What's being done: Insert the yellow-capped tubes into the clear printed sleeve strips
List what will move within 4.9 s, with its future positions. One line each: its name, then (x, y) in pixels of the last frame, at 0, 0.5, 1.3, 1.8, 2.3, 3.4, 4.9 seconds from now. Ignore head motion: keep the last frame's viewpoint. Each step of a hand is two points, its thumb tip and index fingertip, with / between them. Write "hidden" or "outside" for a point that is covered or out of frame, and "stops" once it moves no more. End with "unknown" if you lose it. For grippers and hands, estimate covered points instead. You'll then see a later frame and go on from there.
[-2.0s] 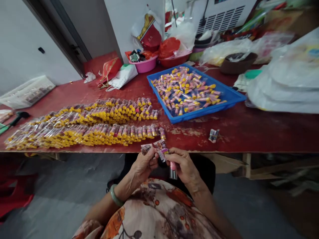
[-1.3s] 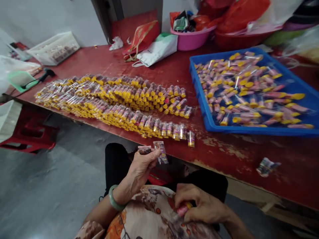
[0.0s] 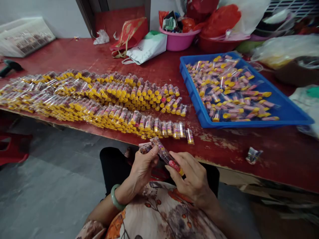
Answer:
stack of clear printed sleeves: (146, 148) (149, 150) (152, 149) (156, 154) (158, 154) (158, 156) (145, 147)
yellow-capped pink tube: (174, 165) (172, 164) (166, 153) (168, 154) (170, 152) (171, 151) hidden
left hand: (158, 146)/(154, 151) (163, 149)/(158, 157) (163, 149)/(160, 158) (169, 157)/(165, 165) (171, 157)/(165, 167) (173, 162)/(167, 168) (152, 147)/(155, 148)
right hand: (171, 166)/(170, 154) (169, 164)/(165, 164) (177, 166)/(174, 160) (179, 166)/(177, 165) stops

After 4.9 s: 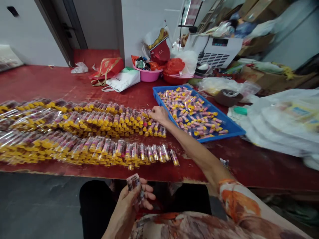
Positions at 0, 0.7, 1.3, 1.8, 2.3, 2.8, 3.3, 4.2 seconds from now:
stack of clear printed sleeves: (135, 185) (143, 181) (139, 182) (137, 183) (139, 186) (144, 186) (149, 191) (148, 188)
yellow-capped pink tube: hidden (199, 135) (168, 183) (172, 204) (167, 202) (162, 193) (162, 192) (162, 189)
left hand: (143, 184)/(146, 182) (157, 182)/(153, 180) (152, 182)/(150, 181) (151, 181)/(148, 179) (158, 188)/(153, 187) (160, 193)/(157, 189) (166, 201)/(163, 194) (166, 197)/(164, 191)

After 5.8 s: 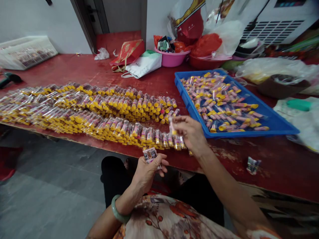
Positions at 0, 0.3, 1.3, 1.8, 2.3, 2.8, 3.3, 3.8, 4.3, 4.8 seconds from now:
stack of clear printed sleeves: (151, 156) (153, 163) (160, 161) (160, 161) (154, 159) (152, 158) (152, 161) (157, 163) (160, 166) (160, 163)
yellow-capped pink tube: (172, 125) (168, 108) hidden hidden hidden hidden hidden hidden hidden hidden
yellow-capped pink tube: hidden hidden hidden (182, 171) (185, 174) (181, 176) (176, 175) (173, 170) (173, 167) (172, 164)
left hand: (162, 155)/(166, 157) (155, 154)/(164, 159) (172, 165)/(168, 162) (173, 165)/(169, 162) (165, 161)/(162, 159) (163, 158)/(160, 159) (164, 160)/(161, 161) (169, 167)/(168, 165) (174, 172)/(172, 169) (173, 167)/(173, 169)
right hand: (173, 124)/(174, 121) (168, 108)/(170, 108) unknown

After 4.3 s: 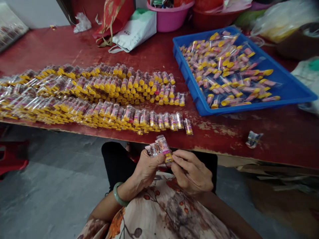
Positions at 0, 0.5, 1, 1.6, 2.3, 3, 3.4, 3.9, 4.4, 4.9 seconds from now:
stack of clear printed sleeves: (153, 149) (153, 147) (147, 142) (148, 144) (156, 145) (148, 143) (145, 145) (145, 146) (150, 151) (145, 145)
yellow-capped pink tube: (165, 150) (164, 147) (167, 126) (161, 120) stops
yellow-capped pink tube: hidden hidden hidden hidden hidden (200, 145) (183, 163) (175, 171) (166, 168) (179, 163)
left hand: (166, 155)/(165, 151) (165, 150)/(166, 151) (157, 141)/(159, 145) (152, 138)/(156, 139) (163, 145)/(166, 149) (162, 143)/(159, 141) (158, 143)/(155, 141) (157, 144)/(154, 146) (165, 149)/(162, 149) (157, 141)/(156, 140)
right hand: (174, 160)/(171, 158) (173, 159)/(172, 153) (165, 128)/(169, 121) (159, 117)/(162, 114) (208, 87)/(207, 92) (200, 138)/(191, 130) (185, 159)/(181, 151) (176, 173)/(179, 167) (164, 157)/(164, 158) (181, 160)/(179, 157)

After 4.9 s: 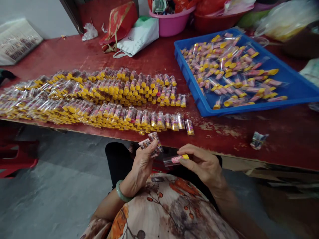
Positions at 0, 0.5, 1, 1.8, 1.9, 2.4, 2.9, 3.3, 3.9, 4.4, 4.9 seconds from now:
stack of clear printed sleeves: (146, 143) (149, 146) (149, 147) (157, 152) (157, 152) (157, 152) (161, 150) (157, 153) (160, 148) (159, 147) (147, 146)
yellow-capped pink tube: (176, 160) (176, 159) (169, 157) (171, 150) (170, 150) (170, 149) (177, 148) (167, 118) stops
yellow-capped pink tube: hidden hidden hidden hidden hidden hidden hidden hidden hidden (173, 165) (179, 163)
left hand: (157, 140)/(157, 139) (158, 140)/(157, 141) (159, 143)/(159, 144) (170, 153)/(169, 153) (170, 153)/(169, 154) (171, 152)/(169, 154) (174, 150)/(171, 146) (160, 145)/(166, 147) (172, 150)/(170, 147) (170, 147)/(168, 147) (161, 145)/(159, 143)
right hand: (180, 159)/(178, 156) (178, 165)/(180, 160) (173, 169)/(171, 165) (177, 161)/(174, 157) (177, 161)/(174, 157) (177, 161)/(173, 158) (173, 144)/(174, 138) (169, 115)/(173, 112) (234, 90)/(232, 91) (169, 154)/(171, 160) (186, 166)/(182, 160)

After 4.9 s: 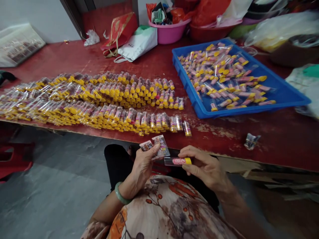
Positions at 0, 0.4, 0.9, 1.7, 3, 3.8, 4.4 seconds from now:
stack of clear printed sleeves: (148, 145) (148, 146) (149, 147) (156, 150) (160, 152) (161, 150) (159, 145)
yellow-capped pink tube: (178, 161) (180, 166) (175, 162) (170, 152) (176, 147) hidden hidden
yellow-capped pink tube: (213, 106) (213, 106) (213, 106) (213, 106) (213, 106) (195, 135) (180, 160)
left hand: (161, 144)/(158, 143) (160, 144)/(158, 144) (160, 145)/(160, 144) (172, 157)/(169, 153) (176, 157)/(171, 148) (171, 150)/(170, 149) (172, 149)/(167, 146)
right hand: (185, 164)/(181, 159) (186, 170)/(184, 164) (177, 172)/(178, 166) (180, 164)/(179, 157) (174, 145)/(175, 139) (211, 100)/(211, 96) (173, 153)/(171, 149)

